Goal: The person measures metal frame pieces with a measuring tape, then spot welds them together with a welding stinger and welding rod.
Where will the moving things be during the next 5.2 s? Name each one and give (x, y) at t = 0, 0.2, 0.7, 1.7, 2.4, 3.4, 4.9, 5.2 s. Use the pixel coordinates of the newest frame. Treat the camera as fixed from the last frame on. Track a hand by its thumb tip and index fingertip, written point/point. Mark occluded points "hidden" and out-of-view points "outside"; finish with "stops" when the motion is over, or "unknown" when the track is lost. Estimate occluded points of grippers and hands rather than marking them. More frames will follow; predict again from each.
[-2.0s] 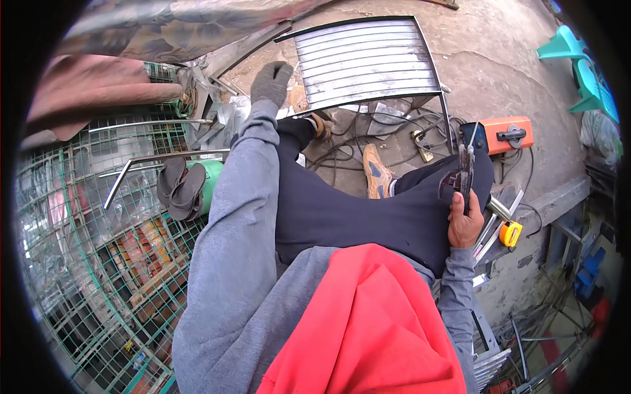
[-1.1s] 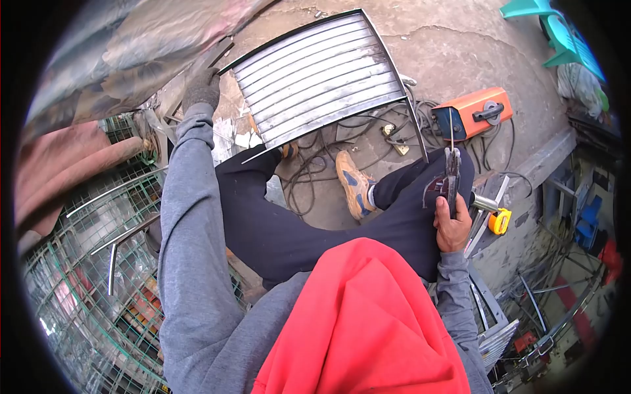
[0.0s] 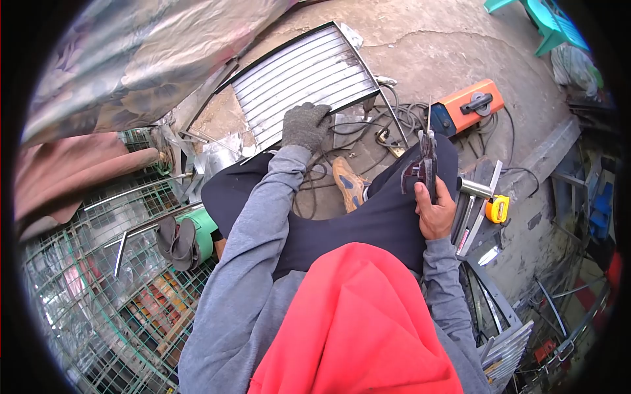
welding stinger with rod: (428, 164) (430, 164) (429, 164) (525, 225) (541, 270) (525, 288) (489, 177) (492, 177)
metal tube frame: (327, 112) (327, 113) (326, 112) (315, 117) stops
left hand: (330, 120)/(327, 110) (329, 120)/(327, 110) (329, 119)/(325, 110) (323, 183)/(320, 177) (324, 179)/(322, 171) (322, 180)/(321, 173) (321, 185)/(319, 179) (324, 185)/(319, 179)
right hand: (417, 185)/(423, 174) (419, 185)/(424, 174) (419, 185)/(423, 175) (506, 237)/(511, 233) (527, 271)/(533, 275) (515, 287)/(512, 292) (486, 192)/(496, 188) (487, 192)/(497, 194)

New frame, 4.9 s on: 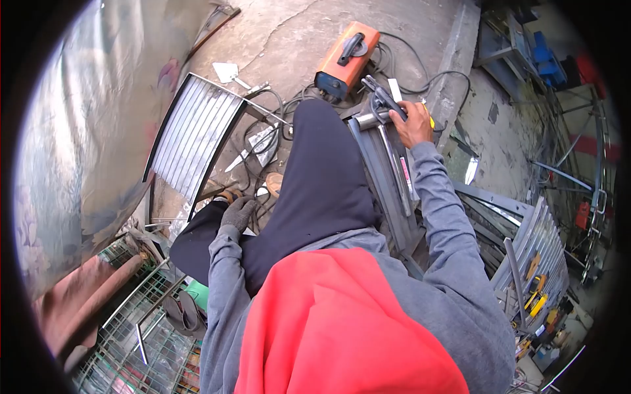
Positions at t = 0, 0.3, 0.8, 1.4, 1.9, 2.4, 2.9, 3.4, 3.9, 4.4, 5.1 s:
welding stinger with rod: (385, 98) (389, 97) (388, 96) (449, 97) (445, 106) (535, 165) (559, 208) (547, 208) (553, 209) hidden hidden
yellow measuring tape: (431, 122) (431, 122) (431, 122) (431, 122) (431, 122) (431, 122) (431, 122) (431, 122) (431, 122) (416, 117) (271, 190)
left hand: (253, 203)/(251, 200) (253, 202)/(251, 200) (252, 202)/(249, 201) (254, 203)/(253, 199) (252, 204)/(251, 202) (248, 197)/(252, 196) (254, 202)/(254, 199) (253, 205)/(253, 201) (255, 203)/(253, 200) (245, 197)/(243, 193) (261, 196)/(262, 176)
right hand: (390, 113)/(399, 104) (393, 113)/(406, 108) (394, 112)/(409, 107) (444, 112)/(456, 116) (437, 117)/(443, 127) (525, 168)/(522, 174) (556, 206)/(551, 212) (544, 206)/(543, 218) (546, 202)/(558, 215) (401, 121)/(419, 99) (258, 207)/(244, 171)

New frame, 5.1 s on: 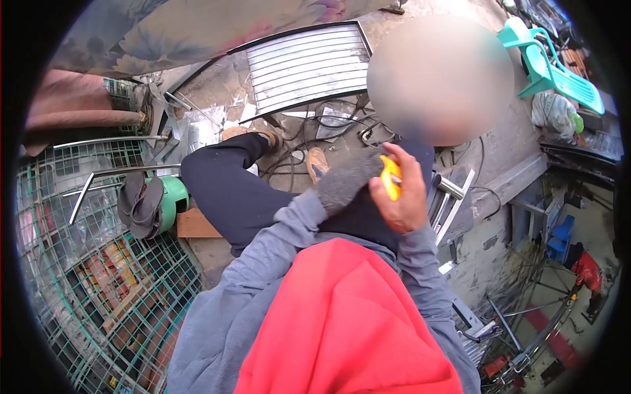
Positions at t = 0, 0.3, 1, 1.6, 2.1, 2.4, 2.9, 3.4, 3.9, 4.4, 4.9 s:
yellow measuring tape: (390, 177) (342, 184) (424, 135) (416, 115) (407, 109) (404, 105) (410, 112) (414, 115) (412, 114) (402, 102) (399, 105)
left hand: (374, 173)/(384, 159) (325, 180)/(327, 172) (222, 118)/(222, 117) (231, 118)/(227, 116) (234, 117)/(232, 115) (236, 115)/(232, 110) (220, 116)/(213, 115) (226, 120)/(224, 118) (241, 122)/(237, 115) stops
right hand: (378, 182)/(393, 147) (336, 191)/(339, 162) (408, 115)/(411, 112) (403, 95)/(406, 94) (399, 91)/(402, 89) (398, 87)/(400, 85) (405, 93)/(404, 91) (404, 96)/(405, 97) (403, 94)/(404, 93) (396, 85)/(398, 83) (395, 87)/(398, 85)

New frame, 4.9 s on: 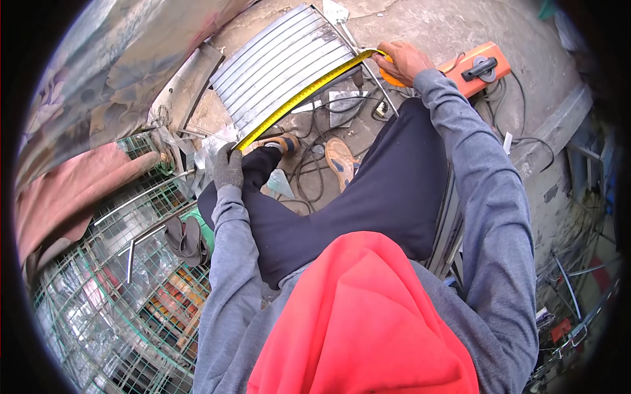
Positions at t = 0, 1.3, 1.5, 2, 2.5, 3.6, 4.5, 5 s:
yellow measuring tape: (392, 74) (416, 171) (424, 153) (417, 117) (419, 123) (397, 162) (404, 197) (434, 115)
metal tube frame: (301, 101) (305, 96) (308, 94) (311, 86) (311, 86) (302, 110) (286, 115) (286, 115)
left hand: (235, 152)/(232, 146) (249, 144)/(237, 132) (255, 139)/(247, 127) (252, 133)/(248, 127) (250, 131)/(246, 124) (238, 147)/(239, 138) (233, 196)/(235, 182) (204, 156)/(199, 150)
right hand: (375, 57)/(381, 51) (384, 149)/(392, 117) (398, 126)/(415, 94) (386, 99)/(396, 102) (389, 96)/(381, 96) (362, 160)/(380, 126) (375, 186)/(374, 162) (406, 96)/(410, 92)

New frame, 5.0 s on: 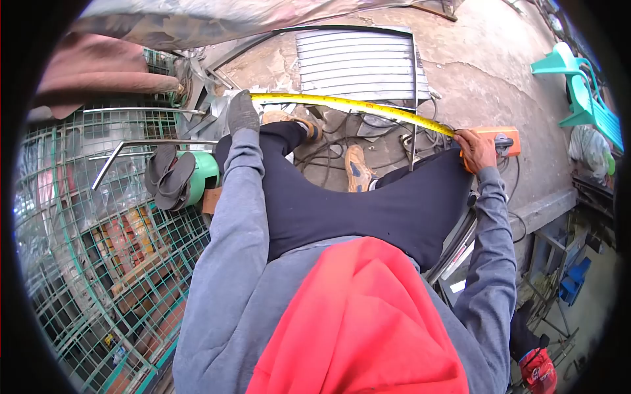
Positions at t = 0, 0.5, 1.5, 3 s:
yellow measuring tape: (469, 159) (466, 150) (470, 137) (466, 135)
left hand: (247, 97)/(244, 90) (261, 106)/(255, 99) (272, 100)/(255, 99) (265, 108)/(255, 101)
right hand: (457, 137)/(458, 135) (456, 134)/(455, 128) (455, 122)/(455, 116) (451, 122)/(449, 112)

